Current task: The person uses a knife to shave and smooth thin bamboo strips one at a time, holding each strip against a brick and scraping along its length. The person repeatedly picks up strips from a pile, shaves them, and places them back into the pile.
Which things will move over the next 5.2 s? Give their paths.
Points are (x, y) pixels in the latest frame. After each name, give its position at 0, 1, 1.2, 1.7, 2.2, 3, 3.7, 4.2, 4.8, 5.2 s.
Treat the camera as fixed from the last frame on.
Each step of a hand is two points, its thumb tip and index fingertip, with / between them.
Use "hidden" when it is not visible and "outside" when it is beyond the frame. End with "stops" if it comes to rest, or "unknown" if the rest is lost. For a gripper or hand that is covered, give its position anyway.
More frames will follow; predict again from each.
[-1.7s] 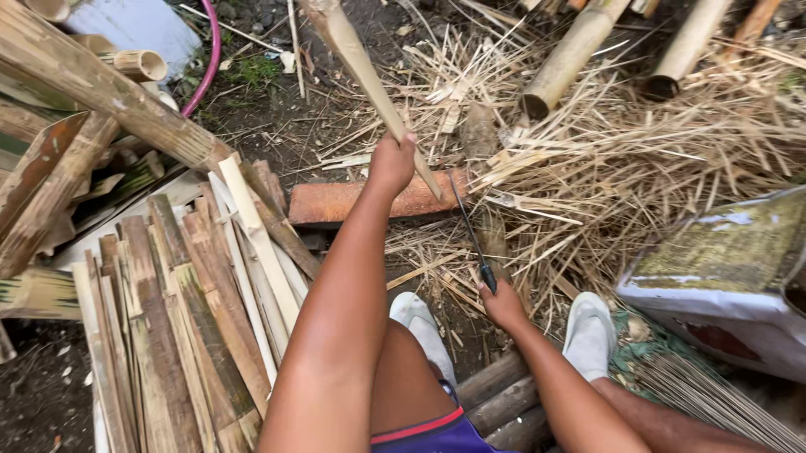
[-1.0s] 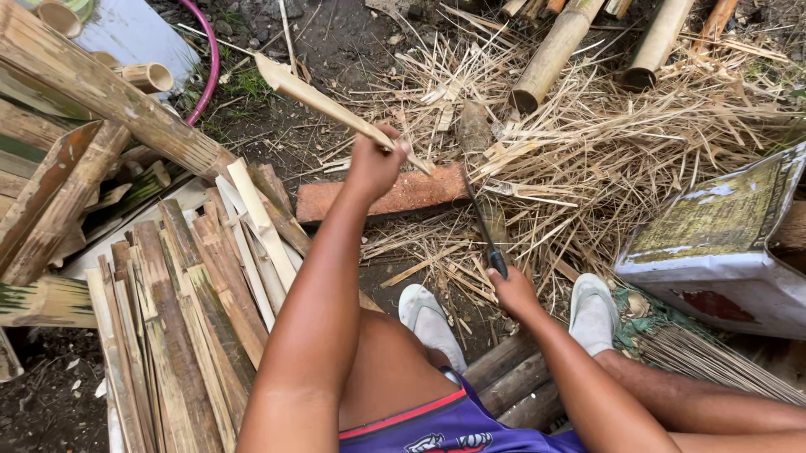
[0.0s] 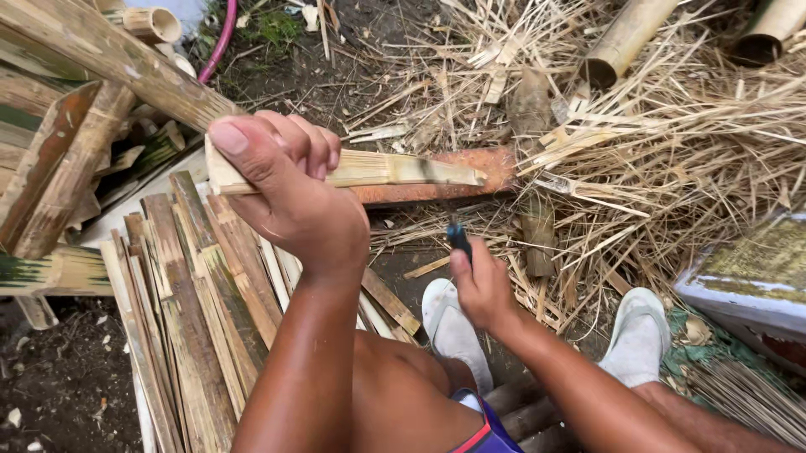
knife with blue-black handle: (447, 201) (446, 154) (433, 148) (447, 190) (472, 180) (479, 176) (460, 167) (489, 210) (482, 185) (483, 192)
bamboo strip with greenish-brown skin: (359, 169) (381, 163) (382, 167) (379, 159) (364, 139) (373, 147) (336, 134) (357, 143) (371, 103) (376, 106)
left hand: (225, 127)/(291, 159) (294, 131)/(336, 154) (280, 128)/(325, 151) (283, 119)/(322, 140) (240, 101)/(288, 111) (256, 131)/(340, 121) (248, 130)/(361, 152) (249, 146)/(362, 95) (357, 118)/(393, 106) (355, 106)/(390, 102)
right hand: (454, 252)/(458, 248) (460, 241)/(462, 246) (465, 248)/(465, 247) (463, 237)/(465, 240) (477, 220)/(485, 229) (481, 228)/(481, 242) (495, 270)/(491, 274) (494, 254)/(499, 264) (486, 231)/(485, 245) (492, 244)/(491, 255)

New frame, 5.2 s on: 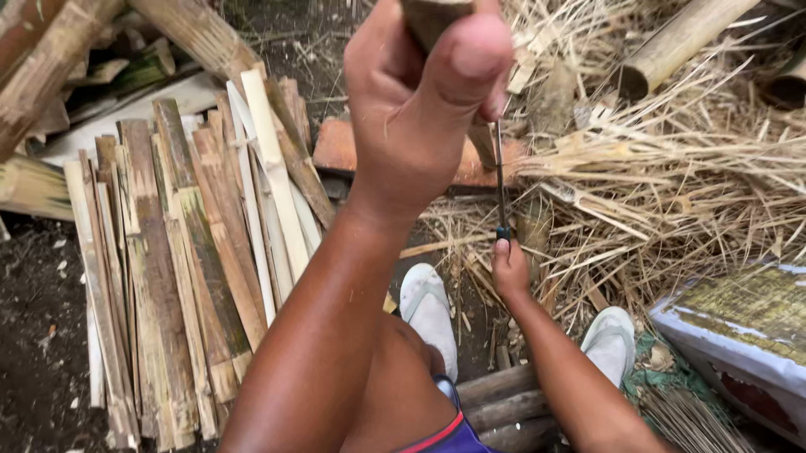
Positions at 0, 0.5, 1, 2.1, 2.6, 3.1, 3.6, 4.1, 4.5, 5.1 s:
knife with blue-black handle: (500, 186) (501, 190) (500, 182) (508, 202) (515, 207) (518, 215) (487, 211) (534, 209) (587, 181) (569, 190)
bamboo strip with greenish-brown skin: (460, 69) (441, 46) (428, 39) (497, 51) (206, 133) (197, 249) stops
pale cream bamboo strip: (275, 170) (275, 170) (275, 170) (275, 170) (275, 170) (275, 170) (208, 303) (334, 287) (491, 189) (531, 164)
left hand: (474, 59)/(487, 67) (481, 59)/(485, 62) (481, 54)/(476, 56) (507, 86)/(481, 69) (232, 182)/(178, 148) (269, 245)/(243, 231) (324, 257)/(298, 242) (325, 194)/(339, 158) (467, 249)/(495, 165) (653, 164)/(556, 56)
right hand: (501, 241)/(496, 252) (505, 254)/(497, 264) (504, 250)/(495, 257) (517, 250)/(509, 269) (524, 256)/(520, 274) (525, 261)/(522, 280) (508, 260)/(507, 279) (537, 259)/(537, 279) (581, 266)/(569, 282) (553, 292)/(557, 274)

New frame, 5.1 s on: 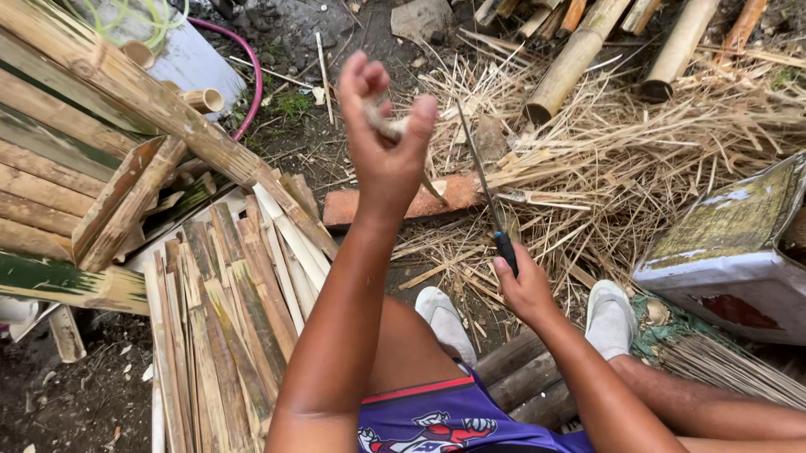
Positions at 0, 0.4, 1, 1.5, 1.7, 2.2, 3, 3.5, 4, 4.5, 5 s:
knife with blue-black handle: (484, 182) (473, 145) (426, 154) (415, 159) (431, 173) (408, 147) (416, 198) (454, 190) (472, 217) (420, 189) (404, 151)
pale cream bamboo strip: (403, 138) (424, 143) (439, 114) (442, 116) (426, 122) (410, 102) (383, 94) (370, 85) (348, 101) (372, 108) (335, 101)
left hand: (431, 107)/(376, 76) (390, 113)/(394, 128) (405, 108)/(404, 121) (394, 101)/(392, 116) (373, 94)/(375, 111) (361, 79)/(361, 96) (337, 84)/(331, 93) (320, 77)/(318, 83) (263, 65)/(283, 56) (299, 83)/(341, 92) (278, 88)/(325, 94)
right hand: (496, 259)/(501, 250) (490, 261)/(499, 232) (466, 242)/(474, 234) (458, 238)/(467, 226) (452, 232)/(466, 229) (447, 236)/(456, 228) (449, 219)/(456, 209) (458, 219)/(467, 215) (491, 260)/(502, 251) (439, 242)/(446, 236) (420, 226)/(429, 223)

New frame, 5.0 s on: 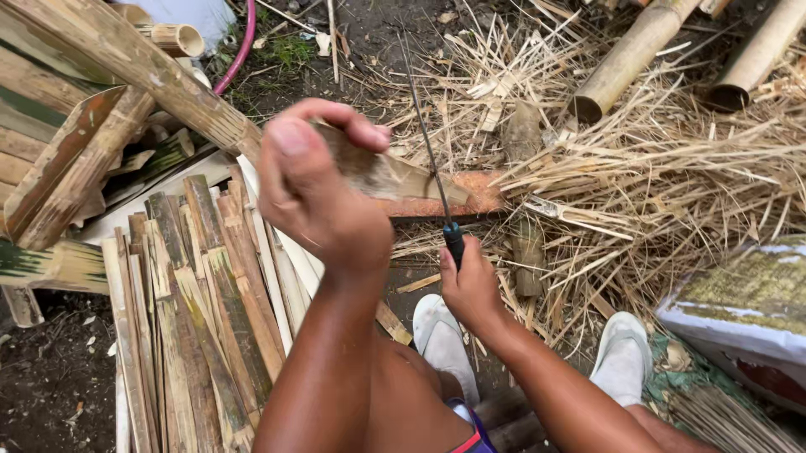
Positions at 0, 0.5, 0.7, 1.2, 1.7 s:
knife with blue-black handle: (432, 157) (455, 177) (476, 203) (470, 180) (474, 185)
pale cream bamboo strip: (384, 174) (375, 168) (382, 168) (398, 202) (382, 192)
left hand: (290, 134)/(357, 129) (276, 134)/(347, 125) (282, 126)/(351, 120) (344, 142)/(408, 182) (306, 128)/(383, 155)
right hand: (444, 252)/(453, 247) (462, 253)/(470, 251) (474, 261)/(485, 264) (472, 268)/(482, 268) (478, 250)/(489, 251)

